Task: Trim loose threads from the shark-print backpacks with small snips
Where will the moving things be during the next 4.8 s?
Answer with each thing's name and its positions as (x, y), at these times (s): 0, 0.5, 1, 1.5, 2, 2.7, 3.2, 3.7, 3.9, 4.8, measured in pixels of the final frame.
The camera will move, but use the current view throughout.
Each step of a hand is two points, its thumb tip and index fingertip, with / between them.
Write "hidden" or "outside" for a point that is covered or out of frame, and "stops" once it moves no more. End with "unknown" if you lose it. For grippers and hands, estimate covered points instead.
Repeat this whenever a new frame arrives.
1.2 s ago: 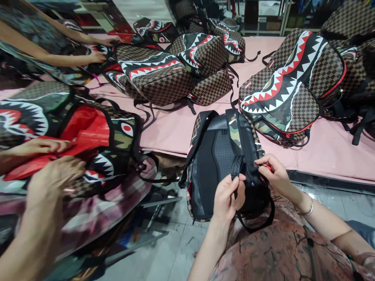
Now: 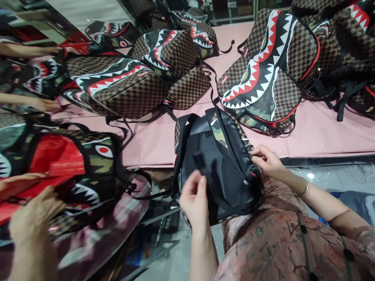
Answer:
small snips with red ribbon: (258, 156) (254, 169) (253, 166) (249, 169) (256, 167) (259, 164) (265, 160) (262, 168) (262, 168) (268, 166)
left hand: (205, 178)/(197, 173) (242, 170)/(238, 180) (233, 158)/(233, 167) (241, 171)/(240, 169) (238, 167)/(243, 170) (252, 172)/(248, 171) (252, 174)/(248, 170) (253, 174)/(249, 170) (254, 174)/(250, 171) (252, 169)/(255, 165)
right hand: (252, 158)/(250, 156) (257, 170)/(248, 171) (246, 171)/(243, 168) (243, 173)/(244, 172) (246, 173)/(251, 170) (250, 166)/(252, 167) (262, 163)/(258, 159) (263, 171)/(259, 169) (263, 171)/(259, 170) (271, 169)/(267, 164)

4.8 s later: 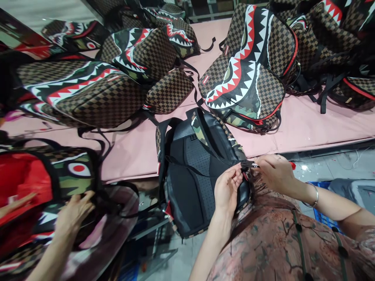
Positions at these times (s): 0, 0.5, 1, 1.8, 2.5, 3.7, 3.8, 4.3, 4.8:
small snips with red ribbon: (253, 165) (250, 160) (248, 163) (258, 159) (257, 166) (242, 161) (245, 153) (250, 167) (250, 164)
left hand: (237, 171)/(240, 166) (242, 169)/(239, 164) (239, 169)/(238, 169) (238, 168)/(239, 170) (238, 168)/(239, 170) (237, 169)/(236, 169) (237, 169)/(234, 168) (230, 170)/(229, 169) (230, 170)/(231, 171)
right hand: (256, 169)/(253, 164) (242, 163)/(244, 165) (243, 164)/(238, 162) (255, 164)/(254, 159) (253, 169)/(259, 168) (235, 162)/(236, 164) (237, 155)/(239, 158) (244, 169)/(245, 168) (242, 168)/(245, 168)

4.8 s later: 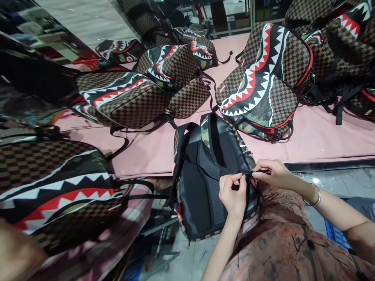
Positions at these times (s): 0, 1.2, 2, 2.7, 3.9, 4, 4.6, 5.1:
checkered shark-print backpack: (216, 176) (215, 176) (215, 175) (212, 181) (210, 171) (205, 151) (190, 143) (169, 148)
small snips with red ribbon: (261, 172) (257, 174) (251, 180) (259, 166) (258, 137) (266, 128) (268, 141) (124, 86)
left hand: (241, 177)/(242, 177) (233, 180)/(230, 191) (235, 179)/(232, 188) (238, 188)/(236, 190) (141, 181)/(160, 172) unknown
right hand: (253, 175)/(256, 176) (253, 179)/(251, 170) (252, 186)/(247, 178) (252, 169)/(251, 168) (252, 138)/(249, 133) (258, 128)/(253, 122) (272, 121)/(263, 121) (106, 99)/(135, 88)

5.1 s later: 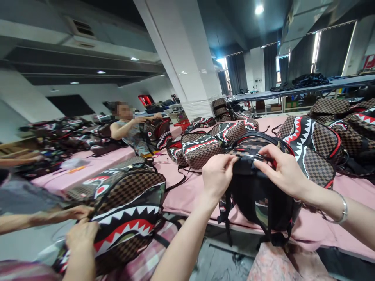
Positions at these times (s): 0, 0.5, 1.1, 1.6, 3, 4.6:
checkered shark-print backpack: (261, 183) (261, 184) (260, 184) (262, 183) (253, 190) (232, 170)
small snips with red ribbon: (261, 158) (248, 160) (245, 164) (254, 153) (250, 163) (267, 219)
left hand: (236, 158)/(236, 160) (227, 156)/(229, 160) (220, 157)/(222, 161) (238, 177)/(230, 156) (231, 149)/(230, 156) (227, 217)/(228, 214)
right hand: (258, 162)/(260, 158) (243, 162)/(247, 158) (241, 166)/(244, 162) (247, 153)/(250, 154) (253, 156)/(253, 155) (265, 219)/(260, 209)

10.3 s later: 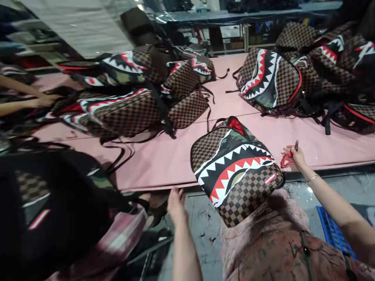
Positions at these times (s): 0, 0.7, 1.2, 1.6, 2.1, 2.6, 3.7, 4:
checkered shark-print backpack: (236, 170) (230, 167) stops
small snips with red ribbon: (296, 148) (290, 159) (290, 187) (284, 183) (280, 179) (288, 185) (267, 193) (282, 185)
right hand: (290, 144)/(288, 146) (286, 157)/(281, 157) (287, 190)/(282, 184) (281, 185)/(283, 185) (277, 181)/(280, 182) (285, 186)/(282, 187) (266, 187)/(268, 198) (280, 184)/(278, 184)

